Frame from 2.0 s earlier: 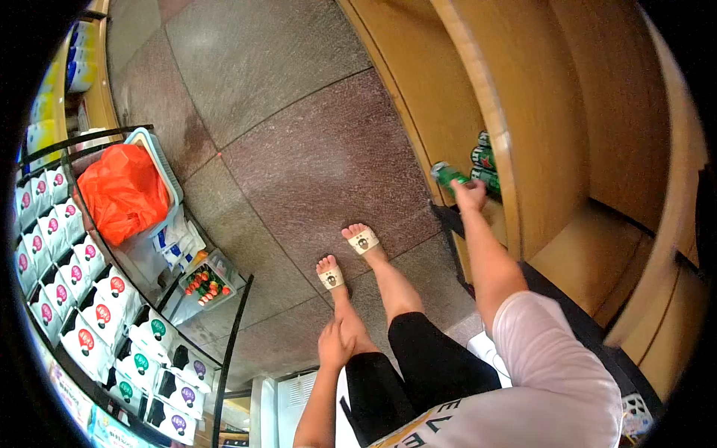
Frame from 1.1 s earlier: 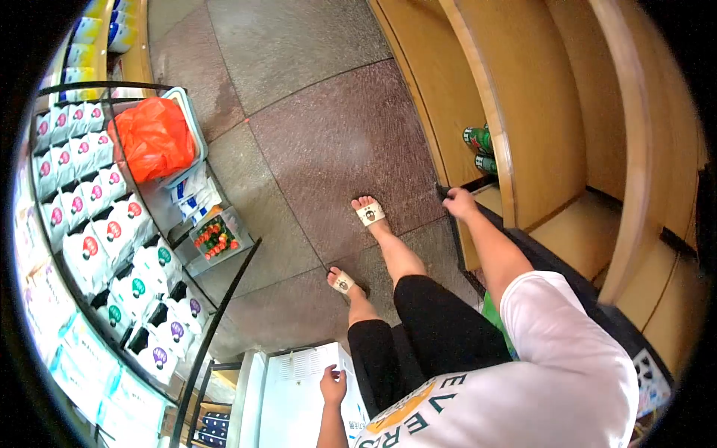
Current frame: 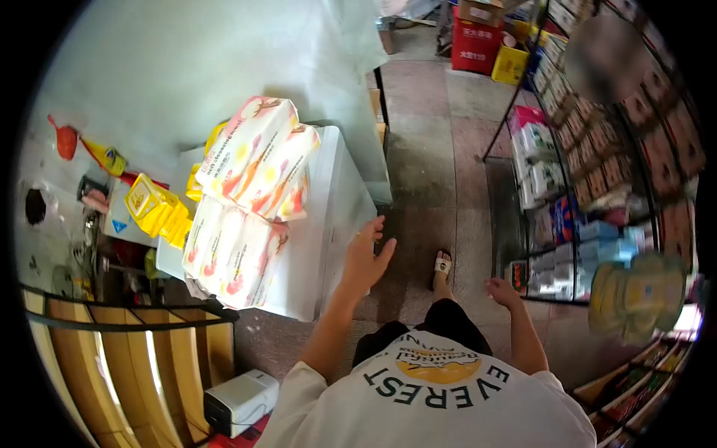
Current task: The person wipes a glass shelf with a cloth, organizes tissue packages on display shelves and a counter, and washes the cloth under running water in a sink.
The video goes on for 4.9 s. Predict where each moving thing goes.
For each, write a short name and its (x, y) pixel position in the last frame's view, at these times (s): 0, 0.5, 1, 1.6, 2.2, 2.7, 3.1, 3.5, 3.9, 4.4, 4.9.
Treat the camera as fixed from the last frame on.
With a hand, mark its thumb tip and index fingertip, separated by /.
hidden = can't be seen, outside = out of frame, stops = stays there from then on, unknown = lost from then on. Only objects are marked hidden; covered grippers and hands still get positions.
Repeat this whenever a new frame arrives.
grey-pink cleaning cloth: hidden hidden hidden (195, 254) (168, 280) (151, 228) (441, 190) (479, 210) (504, 242) (513, 252) (504, 188)
left hand: (393, 240)/(383, 222) (307, 135)/(299, 126) (167, 288)/(166, 297) (191, 281)/(182, 282) (154, 280)/(154, 274) (182, 241)/(169, 223) (429, 195)/(425, 166) (502, 221)/(502, 207) (469, 205)/(467, 201) (452, 162)/(450, 161) (459, 159)/(457, 156)
right hand: (487, 285)/(488, 283) (492, 144)/(489, 146) (489, 142)/(489, 147) (492, 218)/(494, 224) (475, 269)/(482, 269) (434, 247)/(439, 236) (454, 222)/(465, 207) (499, 217)/(485, 214) (506, 238)/(509, 244) (510, 247)/(518, 255) (499, 186)/(505, 184)

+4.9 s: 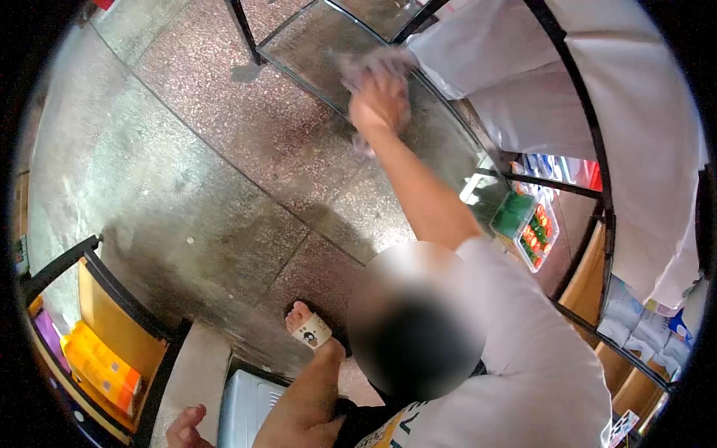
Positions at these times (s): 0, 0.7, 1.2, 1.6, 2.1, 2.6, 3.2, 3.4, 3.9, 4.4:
grey-pink cleaning cloth: (375, 81) (460, 174) (337, 28) (343, 83) (463, 235) (478, 190) (487, 183) (480, 203) (304, 268) hidden
left hand: outside/(177, 425) (206, 445)/(187, 418) (188, 444)/(175, 424) outside outside outside outside outside (276, 315)/(262, 302) (184, 365)/(184, 351)
right hand: (358, 88)/(368, 68) (437, 175)/(463, 166) (313, 30)/(318, 16) (350, 108)/(345, 87) (470, 250)/(473, 233) (488, 180)/(504, 167) (474, 195)/(486, 174) (465, 224)/(473, 205) (316, 291)/(300, 243) unknown

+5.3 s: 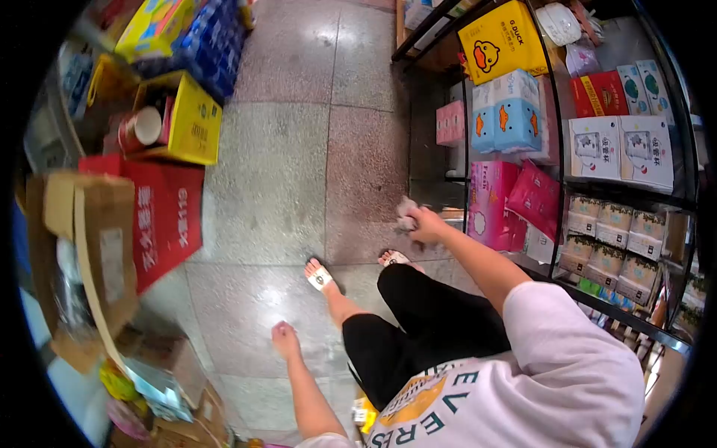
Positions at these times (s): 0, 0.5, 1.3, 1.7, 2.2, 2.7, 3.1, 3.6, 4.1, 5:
grey-pink cleaning cloth: (408, 217) (409, 160) (434, 93) (432, 83) (413, 171) (439, 162) (408, 129) (441, 202) (405, 194) (423, 172)
left hand: (285, 324)/(283, 323) (331, 143)/(330, 143) (370, 24)/(376, 22) (366, 22)/(368, 19) (392, 35)/(393, 31) (378, 30)/(381, 26) (385, 34)/(387, 29) (377, 39)/(379, 35) (390, 42)/(392, 40) (388, 44)/(391, 42)
right hand: (412, 236)/(407, 215) (407, 166)/(408, 154) (430, 92)/(438, 91) (420, 82)/(430, 75) (402, 176)/(412, 168) (432, 155)/(439, 156) (405, 141)/(411, 135) (448, 200)/(455, 202) (402, 199)/(409, 196) (432, 177)/(436, 184)

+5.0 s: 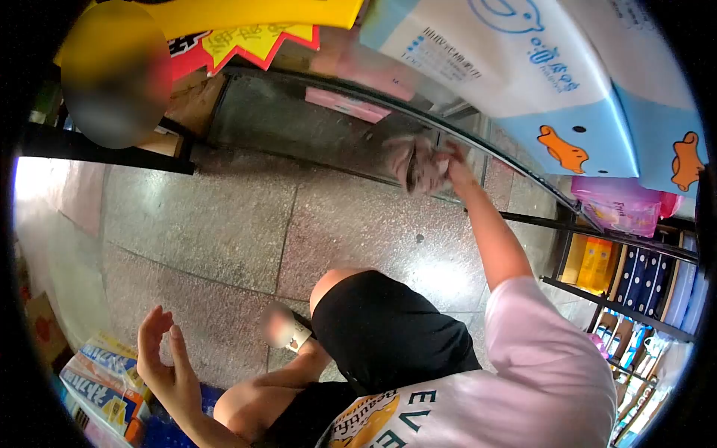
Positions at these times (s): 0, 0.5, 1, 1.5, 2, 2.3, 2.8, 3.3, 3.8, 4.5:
grey-pink cleaning cloth: (417, 162) (404, 134) (193, 265) (148, 295) (143, 302) (147, 311) (271, 187) (329, 103) (425, 234) hidden
pink tissue pack: (353, 95) (353, 95) (353, 95) (351, 88) (340, 86) (244, 76) (255, 88) stops
left hand: (172, 331)/(159, 311) (173, 350)/(159, 326) (220, 290)/(162, 249) (169, 310)/(138, 283) (164, 315)/(133, 288) (168, 324)/(138, 301) (264, 300)/(191, 216) (235, 337)/(206, 294) (261, 335)/(229, 292) unknown
right hand: (436, 155)/(442, 146) (386, 149)/(402, 129) (195, 261)/(188, 232) (362, 103)/(378, 53) (343, 87)/(354, 58) (232, 112)/(250, 71) (274, 208)/(267, 183) (321, 122)/(322, 103) (429, 240)/(422, 229) unknown

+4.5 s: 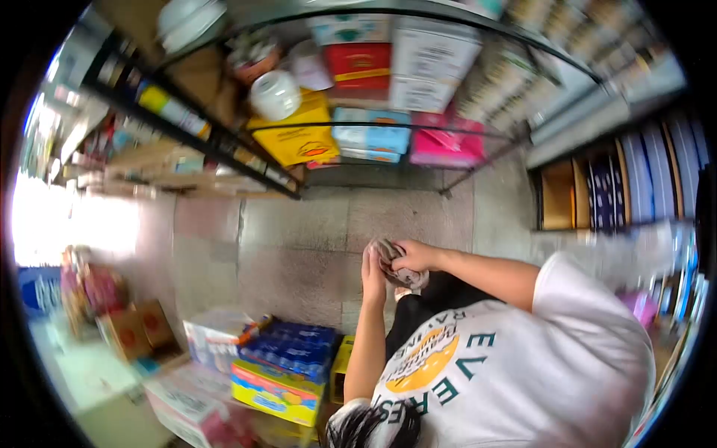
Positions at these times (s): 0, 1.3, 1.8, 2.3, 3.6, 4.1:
grey-pink cleaning cloth: (395, 263) (545, 231) (411, 293) (314, 298) (265, 173) (345, 104)
left hand: (371, 249)/(377, 241) (570, 248)/(537, 220) (432, 309)/(401, 295) (321, 306)/(298, 301) (253, 179)/(265, 160) (321, 121)/(329, 89)
right hand: (391, 267)/(383, 251) (568, 224)/(554, 228) (436, 280)/(435, 269) (399, 233)/(399, 230) (374, 358)/(376, 360) (387, 363)/(388, 362)

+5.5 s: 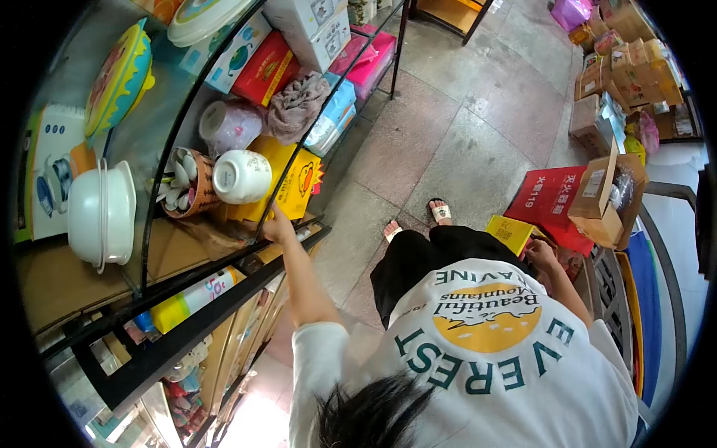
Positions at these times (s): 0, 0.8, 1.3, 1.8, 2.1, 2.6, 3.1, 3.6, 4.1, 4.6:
yellow G.Duck tissue pack: (286, 183) (321, 197) (419, 218) (449, 216) (465, 218) (460, 217) (460, 216) (465, 203) (502, 180) (465, 176)
yellow G.Duck tissue pack: hidden (258, 183) (258, 183) (265, 172) (269, 172) (295, 173) (317, 182) (397, 204) (410, 186) (388, 179)
left hand: (271, 199)/(270, 213) (322, 227)/(301, 232) (416, 264)/(396, 245) (264, 194)/(257, 206) (263, 193)/(241, 196) (303, 199)/(273, 195) (319, 211)/(303, 200) (389, 234)/(360, 226) (395, 212)/(383, 208) (379, 199)/(370, 200)
right hand: (527, 251)/(528, 246) (487, 213)/(488, 206) (457, 195)/(441, 206) (475, 210)/(471, 205) (489, 212)/(489, 208) (484, 212)/(484, 205) (487, 213)/(486, 204) (487, 194)/(487, 189) (519, 171)/(521, 166) (481, 166)/(484, 159)

